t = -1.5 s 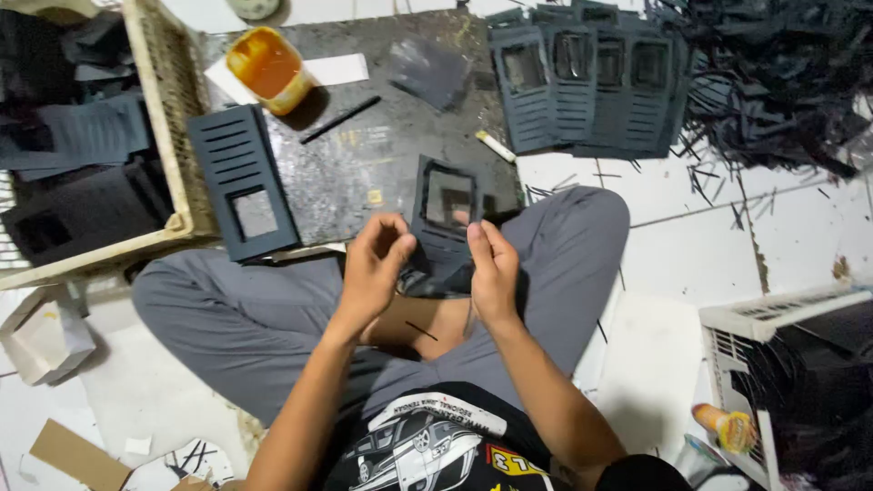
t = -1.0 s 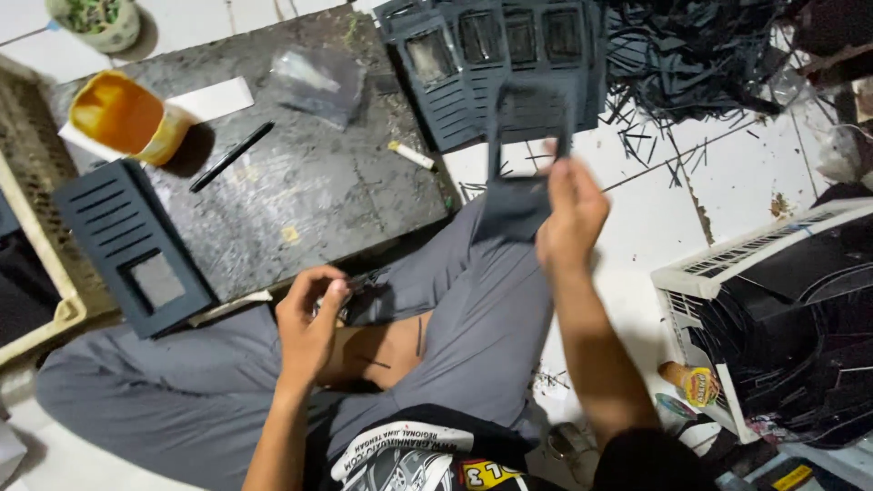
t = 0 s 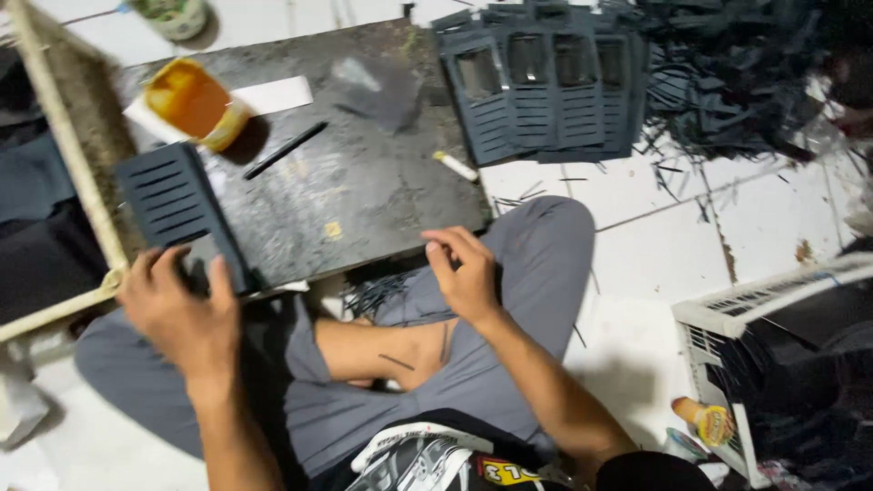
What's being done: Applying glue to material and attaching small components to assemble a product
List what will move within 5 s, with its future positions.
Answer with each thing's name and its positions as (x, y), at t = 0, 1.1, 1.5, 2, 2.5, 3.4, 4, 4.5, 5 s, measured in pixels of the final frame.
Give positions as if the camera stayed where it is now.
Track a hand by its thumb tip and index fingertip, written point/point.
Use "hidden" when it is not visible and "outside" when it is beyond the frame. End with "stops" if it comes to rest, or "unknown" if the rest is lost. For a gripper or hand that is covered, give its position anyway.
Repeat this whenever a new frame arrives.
dark slotted panel with window: (180, 218) (152, 216) (275, 223) (325, 204) (318, 205) (308, 213) (302, 214) (316, 210) (313, 213)
white glue applicator stick: (456, 165) (456, 165) (456, 165) (460, 164) (477, 152) (279, 107) (259, 143) (318, 215) (292, 156)
left hand: (219, 262)/(186, 252) (176, 263)/(183, 269) (300, 254)/(313, 237) (359, 233)/(336, 176) (352, 231)/(328, 181) (337, 224)/(316, 187) (328, 221)/(314, 193) (341, 227)/(327, 182) (344, 217)/(327, 187)
right hand: (432, 248)/(425, 239) (382, 270)/(368, 270) (343, 247)/(341, 226) (457, 177)/(465, 147) (498, 152)/(491, 149) (285, 108)/(294, 96) (263, 140)/(270, 133) (331, 210)/(327, 200) (302, 153)/(307, 144)

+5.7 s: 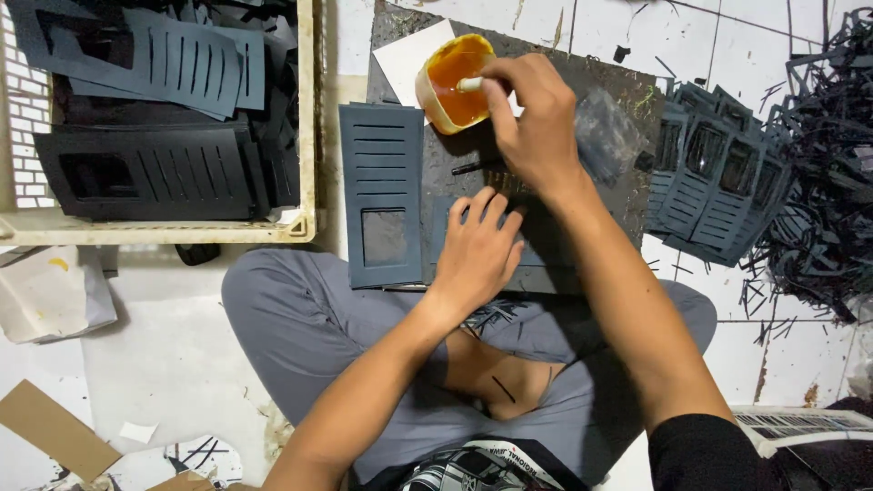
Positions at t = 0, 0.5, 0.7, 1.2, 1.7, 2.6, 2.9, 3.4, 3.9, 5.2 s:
white glue applicator stick: (484, 86) (528, 117) (522, 129) (664, 193) (591, 235) (580, 254) (576, 271) (549, 270) (552, 251) (525, 278)
left hand: (518, 241)/(516, 213) (522, 245)/(521, 214) (521, 243)/(522, 215) (520, 244)/(530, 210) (524, 261)/(533, 209) (522, 260)/(531, 211) (519, 263)/(528, 209) (495, 263)/(508, 205) (482, 260)/(501, 200) (489, 253)/(499, 201)
right hand: (490, 83)/(487, 73) (543, 125)/(540, 107) (533, 134)/(530, 125) (685, 195)/(660, 211) (606, 241)/(605, 232) (593, 256)/(588, 253) (589, 274)/(585, 269) (561, 273)/(556, 268) (576, 258)/(568, 251) (531, 277)/(528, 273)

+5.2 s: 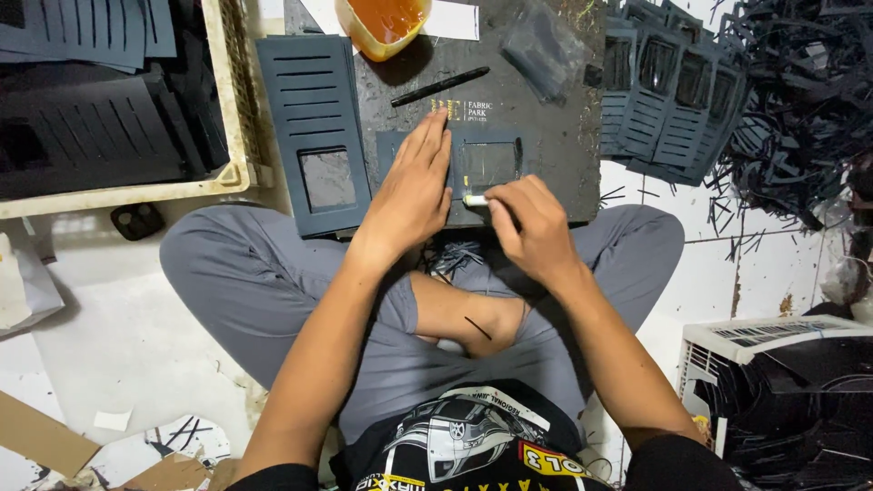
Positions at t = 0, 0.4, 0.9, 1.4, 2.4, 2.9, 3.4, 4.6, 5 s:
white glue applicator stick: (482, 200) (513, 75) outside (448, 68) (490, 140) (544, 145) (561, 95) (523, 142) (513, 143)
right hand: (488, 198)/(485, 195) (530, 93)/(536, 71) outside (466, 58)/(457, 53) (501, 144)/(498, 140) (552, 152)/(551, 148) (574, 109)/(580, 96) (531, 149)/(529, 144) (526, 151)/(521, 144)

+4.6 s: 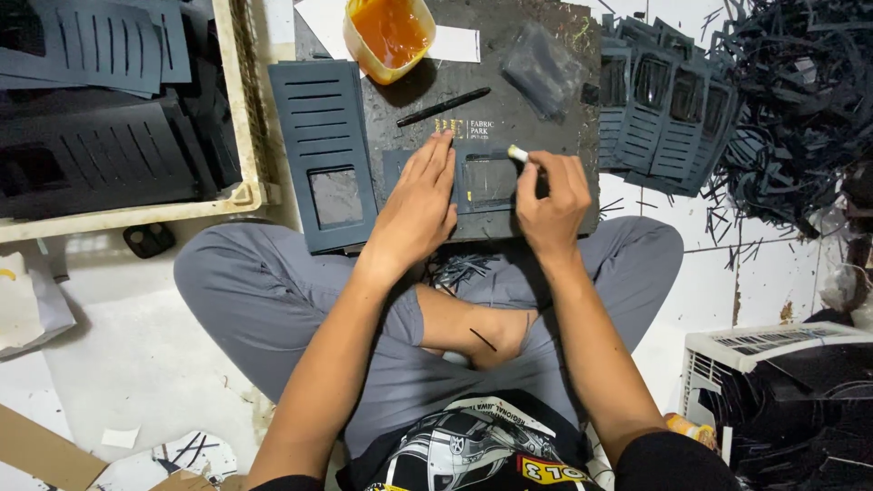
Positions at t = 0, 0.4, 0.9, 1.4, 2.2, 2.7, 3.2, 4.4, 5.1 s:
white glue applicator stick: (524, 157) (514, 157) (476, 161) (551, 186) (586, 173) (580, 167) stops
clear plastic sheet: hidden hidden hidden hidden hidden (540, 73) (542, 73) (549, 143) (507, 172)
left hand: (451, 201)/(452, 146) (451, 202)/(453, 146) (452, 201)/(452, 142) (451, 202)/(453, 144) (462, 175)/(477, 145) (466, 182)/(478, 155) (466, 181)/(478, 156) (425, 153)/(457, 131) (471, 180)/(488, 141)
right hand: (531, 164)/(529, 158) (526, 165)/(521, 159) (486, 169)/(480, 162) (568, 195)/(568, 183) (604, 168)/(611, 146) (557, 106)/(559, 88) (568, 89)/(568, 82) (600, 115)/(578, 126) (521, 149)/(546, 102)

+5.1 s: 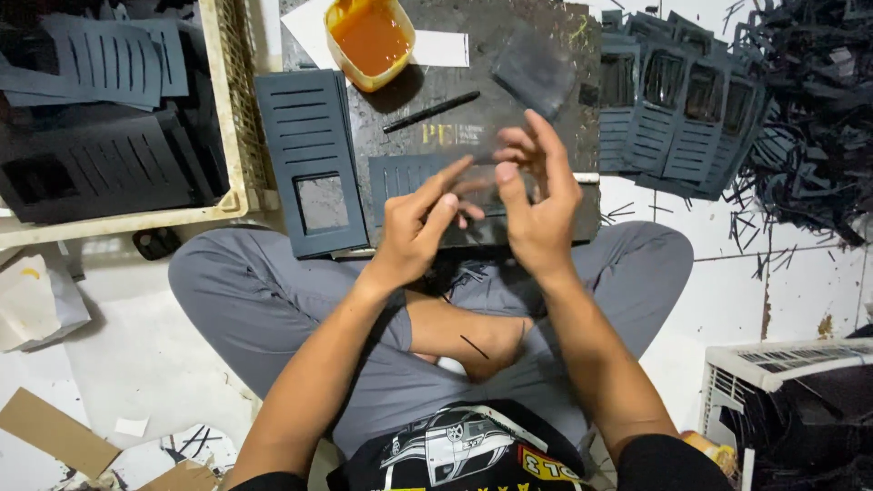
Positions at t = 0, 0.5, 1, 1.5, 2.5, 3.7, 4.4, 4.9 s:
clear plastic sheet: (488, 188) (470, 254) (466, 269) (475, 280) (483, 261) (492, 223) (490, 189) (489, 187)
left hand: (451, 197)/(470, 157) (458, 209)/(468, 226) (471, 230)/(461, 247) (478, 239)/(465, 250) (496, 226)/(495, 215) (489, 230)/(482, 216) (458, 222)/(461, 227) (456, 216)/(456, 225)
right hand: (499, 166)/(527, 116) (524, 229)/(504, 228) (505, 252)/(495, 259) (497, 255)/(486, 250) (490, 243)/(493, 241) (508, 221)/(502, 208) (523, 201)/(519, 207) (519, 191)/(528, 213)

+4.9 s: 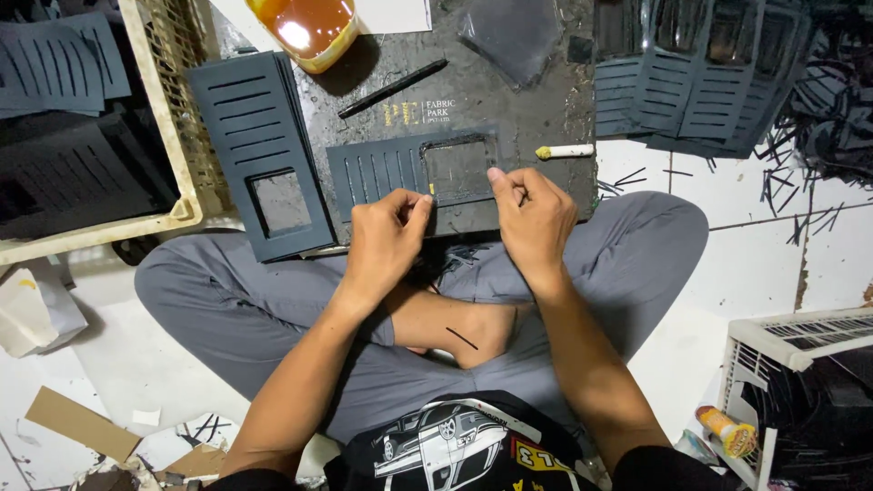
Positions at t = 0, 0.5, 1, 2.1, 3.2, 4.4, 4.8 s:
left hand: (423, 203)/(426, 213) (425, 200)/(422, 217) (427, 201)/(420, 221) (428, 202)/(417, 222) (425, 189)/(417, 147) (421, 194)/(412, 141) (415, 190)/(414, 138)
right hand: (495, 170)/(508, 194) (493, 168)/(510, 199) (491, 169)/(510, 200) (507, 172)/(508, 170) (488, 172)/(488, 137) (449, 223)/(440, 189) (494, 209)/(493, 176)

